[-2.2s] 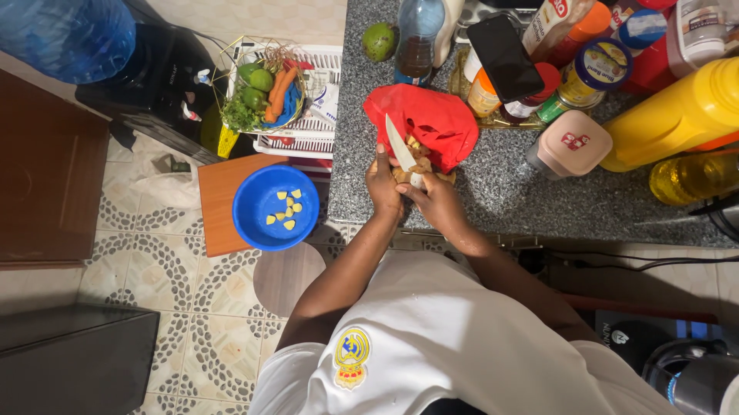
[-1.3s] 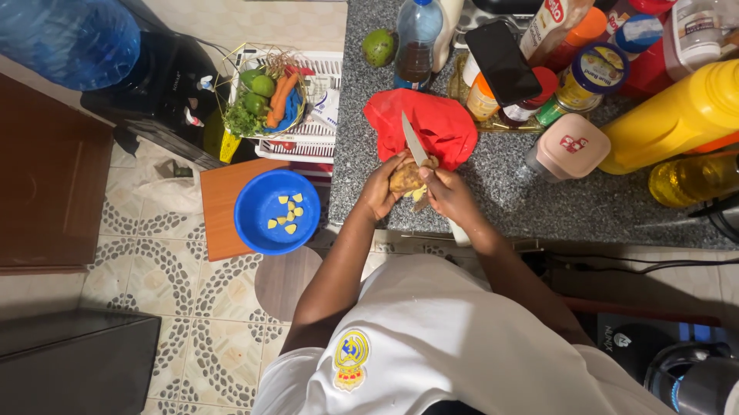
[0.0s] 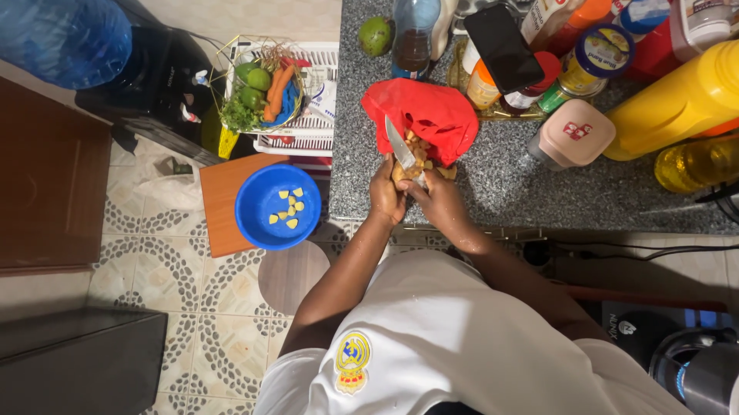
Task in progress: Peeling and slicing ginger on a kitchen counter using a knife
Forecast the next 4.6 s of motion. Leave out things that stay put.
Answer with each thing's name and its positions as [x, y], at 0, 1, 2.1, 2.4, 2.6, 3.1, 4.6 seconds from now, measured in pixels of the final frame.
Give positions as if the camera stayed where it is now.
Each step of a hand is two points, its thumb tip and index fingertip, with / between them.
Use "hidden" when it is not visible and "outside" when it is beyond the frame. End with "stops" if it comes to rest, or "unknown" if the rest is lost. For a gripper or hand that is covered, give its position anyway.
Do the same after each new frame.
kitchen knife with white handle: [406, 158] [388, 172] [411, 154] [410, 159] [408, 157] [396, 150] [365, 160]
left hand: [391, 148]/[404, 153] [374, 158]/[388, 152] [394, 157]/[403, 162] [395, 156]/[404, 160] [395, 157]/[403, 159] [387, 153]/[395, 160] [366, 163]/[379, 159]
right hand: [399, 180]/[420, 186] [403, 177]/[410, 212] [398, 174]/[407, 177] [396, 184]/[409, 178] [396, 182]/[415, 181] [399, 166]/[409, 175] [381, 175]/[391, 189]

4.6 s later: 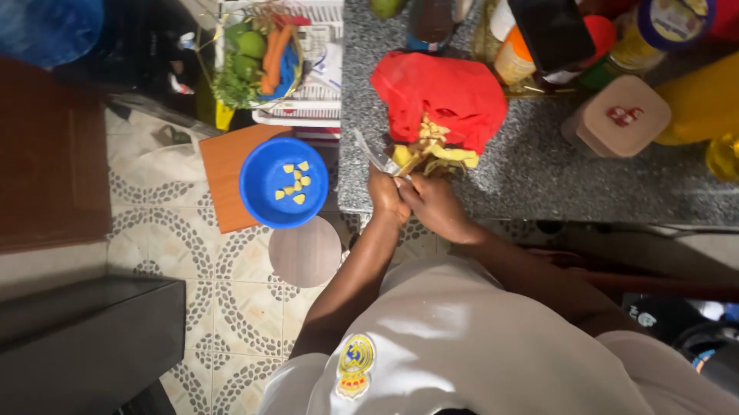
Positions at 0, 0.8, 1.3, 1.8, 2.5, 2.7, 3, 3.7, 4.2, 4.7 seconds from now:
kitchen knife with white handle: [380, 163] [412, 153] [412, 156] [407, 170] [400, 162] [400, 158] [397, 162] [400, 162] [381, 174] [382, 177]
piece of ginger: hidden [394, 172] [394, 181] [392, 195] [389, 182] [390, 184] [390, 179] [389, 180] [383, 185] [387, 177]
left hand: [379, 157]/[394, 151] [390, 161]/[398, 160] [393, 170]/[398, 168] [396, 173]/[401, 174] [387, 165]/[394, 164] [388, 167]/[396, 165] [386, 163]/[393, 164] stops
right hand: [398, 180]/[408, 194] [396, 186]/[417, 170] [399, 198]/[418, 179] [404, 196]/[424, 193] [389, 194]/[417, 188] [390, 199]/[420, 189] [392, 197]/[418, 183] [387, 195]/[407, 183] [387, 196]/[407, 205] [401, 187]/[410, 212]

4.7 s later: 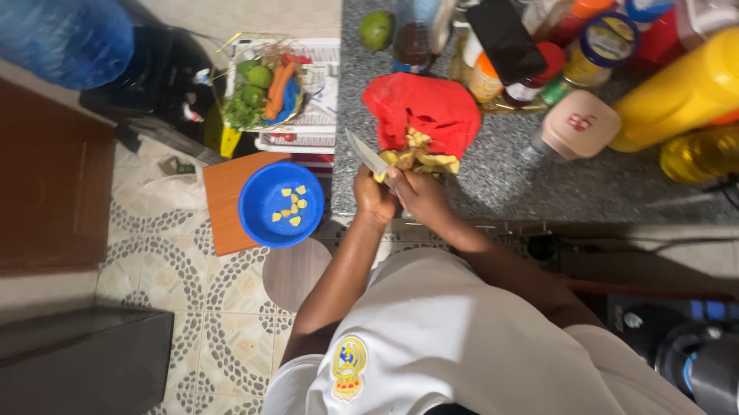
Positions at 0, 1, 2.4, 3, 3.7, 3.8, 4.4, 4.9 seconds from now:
kitchen knife with white handle: [374, 163] [407, 149] [388, 133] [379, 142] [381, 142] [389, 129] [396, 135] [381, 140]
piece of ginger: [380, 176] hidden [383, 162] stops
left hand: [375, 162]/[384, 161] [410, 154]/[412, 158] [377, 144]/[386, 139] [372, 145]/[382, 146] [367, 146]/[375, 139] [364, 142]/[378, 140] [369, 140]/[384, 141] [363, 138]/[378, 143]
right hand: [390, 170]/[400, 197] [402, 182]/[413, 185] [387, 158]/[404, 171] [378, 167]/[402, 176] [394, 150]/[400, 189] [391, 142]/[400, 168] [380, 160]/[398, 153] [378, 156]/[397, 163]

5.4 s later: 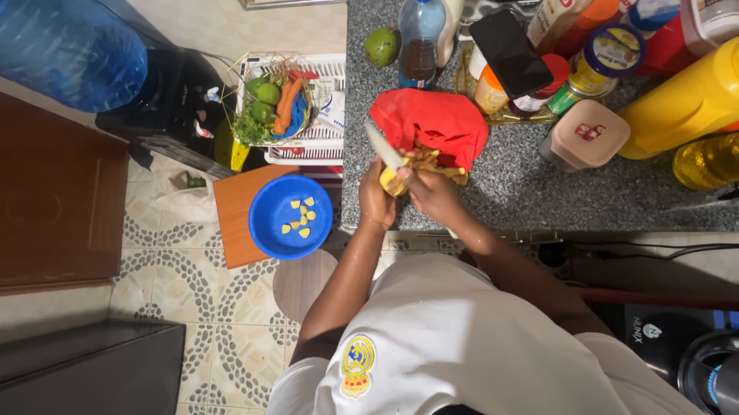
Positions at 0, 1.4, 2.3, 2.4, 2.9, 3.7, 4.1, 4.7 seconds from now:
kitchen knife with white handle: [389, 156] [382, 174] [402, 165] [401, 168] [382, 174] [402, 148] [421, 143] [408, 157]
piece of ginger: [390, 180] [384, 183] [379, 181] [378, 177] [376, 165] [395, 167] [381, 170] [397, 176]
left hand: [381, 156]/[393, 156] [373, 169]/[390, 164] [369, 172]/[381, 171] [368, 166]/[381, 159] [366, 167]/[377, 162] [371, 150]/[403, 165] [360, 150]/[392, 161] [392, 156]/[408, 171]
right hand: [402, 171]/[414, 202] [388, 193]/[409, 204] [399, 192]/[403, 184] [400, 192]/[407, 192] [406, 186]/[403, 193] [395, 177]/[410, 171] [413, 165]/[428, 155] [396, 186]/[412, 167]

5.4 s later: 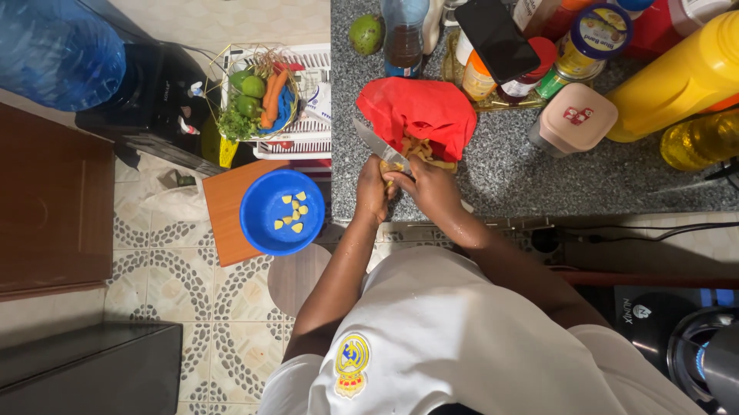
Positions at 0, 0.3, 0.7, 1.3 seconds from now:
kitchen knife with white handle: [388, 153] [382, 155] [373, 155] [384, 151]
right hand: [391, 173]/[409, 161] [388, 176]/[404, 163] [386, 171]/[402, 182] [381, 190]/[410, 188]

